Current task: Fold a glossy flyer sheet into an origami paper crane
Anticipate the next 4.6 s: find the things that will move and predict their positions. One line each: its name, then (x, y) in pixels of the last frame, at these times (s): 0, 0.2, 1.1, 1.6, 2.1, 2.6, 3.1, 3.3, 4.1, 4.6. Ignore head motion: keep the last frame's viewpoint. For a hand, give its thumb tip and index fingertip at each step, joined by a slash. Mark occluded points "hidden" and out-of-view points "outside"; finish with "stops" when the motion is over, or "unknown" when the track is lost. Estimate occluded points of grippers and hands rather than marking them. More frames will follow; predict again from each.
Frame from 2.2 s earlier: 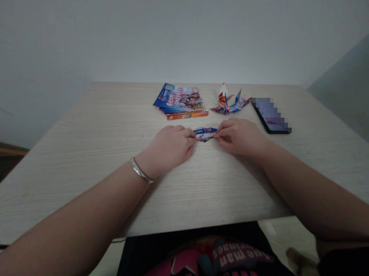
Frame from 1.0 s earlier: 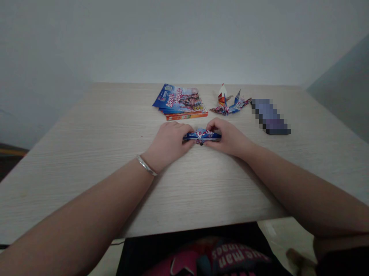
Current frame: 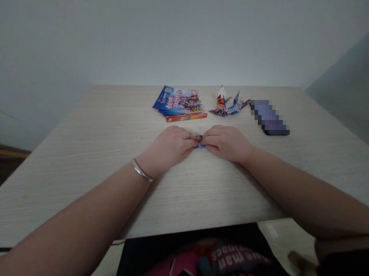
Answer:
left hand: (196, 148)/(197, 146) (194, 148)/(195, 147) (194, 146)/(192, 146) (194, 145)/(191, 146) (194, 142)/(192, 145) (193, 141)/(190, 143) (192, 142)/(189, 143) (193, 145)/(190, 146) stops
right hand: (206, 145)/(202, 147) (204, 149)/(203, 148) (202, 144)/(202, 145) (198, 146)/(201, 147) (200, 142)/(201, 145) (199, 141)/(203, 145) (196, 144)/(197, 146) (197, 145)/(197, 148) stops

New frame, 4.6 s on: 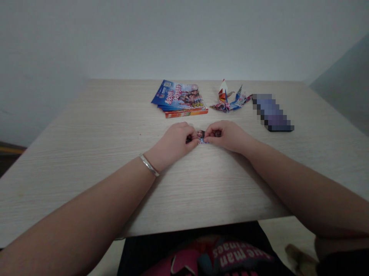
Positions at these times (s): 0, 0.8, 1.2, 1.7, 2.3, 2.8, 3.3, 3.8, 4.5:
right hand: (204, 140)/(205, 141) (205, 140)/(205, 142) (202, 141)/(205, 142) (203, 139)/(206, 142) (206, 139)/(205, 139) (207, 139)/(206, 139) (208, 139)/(208, 140) (211, 140)/(210, 139) (215, 139)/(210, 138)

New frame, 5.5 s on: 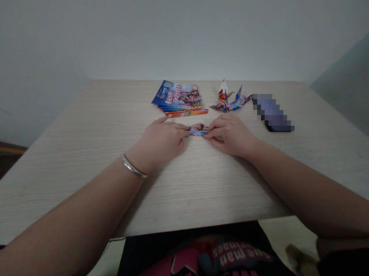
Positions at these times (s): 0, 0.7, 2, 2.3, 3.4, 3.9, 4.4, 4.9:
partly folded glossy flyer sheet: (199, 130) (201, 129) (197, 139) stops
left hand: (183, 138)/(186, 138) (192, 142)/(194, 136) (191, 139)/(195, 138) (194, 144)/(194, 142) (190, 143)/(192, 144) (191, 140)/(188, 144) stops
right hand: (209, 139)/(204, 140) (211, 138)/(205, 138) (202, 143)/(199, 141) (201, 142)/(202, 143) (202, 143)/(199, 144) (201, 141)/(201, 143) (199, 140)/(203, 143) (202, 143)/(201, 143)

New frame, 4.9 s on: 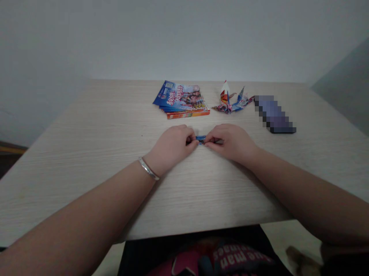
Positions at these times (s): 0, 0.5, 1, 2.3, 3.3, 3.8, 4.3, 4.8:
partly folded glossy flyer sheet: (201, 140) (202, 139) (202, 140) (204, 135) stops
left hand: (196, 142)/(192, 145) (194, 142)/(195, 144) (195, 144)/(194, 145) (197, 144)/(200, 142) (198, 148)/(203, 144) (198, 147)/(197, 145) (194, 143)/(188, 145) (196, 143)/(192, 144)
right hand: (207, 143)/(206, 144) (206, 142)/(204, 143) (207, 142)/(205, 143) (209, 141)/(210, 143) (213, 141)/(213, 143) stops

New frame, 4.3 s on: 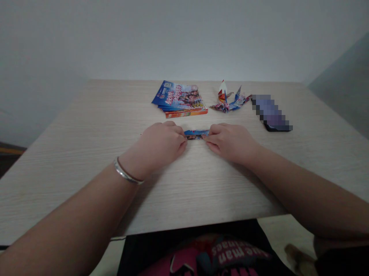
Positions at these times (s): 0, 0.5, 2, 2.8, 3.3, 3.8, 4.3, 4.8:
left hand: (187, 143)/(181, 146) (189, 144)/(185, 145) (194, 147)/(197, 144) (193, 142)/(196, 140) (194, 142)/(195, 140) (192, 141)/(192, 137) stops
right hand: (207, 141)/(208, 143) (206, 142)/(207, 144) (209, 141)/(210, 142) (202, 138)/(202, 139) (202, 136)/(201, 137) (199, 135)/(197, 136) (200, 138)/(199, 137) (201, 139)/(202, 138)

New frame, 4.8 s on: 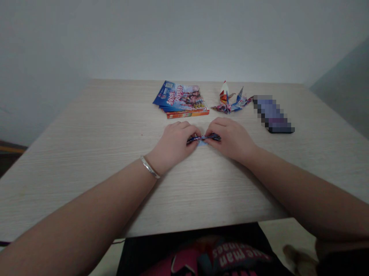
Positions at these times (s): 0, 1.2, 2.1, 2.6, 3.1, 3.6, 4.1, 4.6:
left hand: (196, 141)/(198, 138) (199, 140)/(196, 143) (195, 140)/(193, 142) (197, 142)/(195, 140) (198, 142)/(197, 141) (196, 141)/(192, 145) stops
right hand: (206, 139)/(207, 138) (207, 141)/(207, 142) (214, 141)/(214, 141) (211, 141)/(208, 140) (209, 140)/(208, 141) (208, 140)/(208, 140) (222, 134)/(221, 137) (208, 140)/(207, 140)

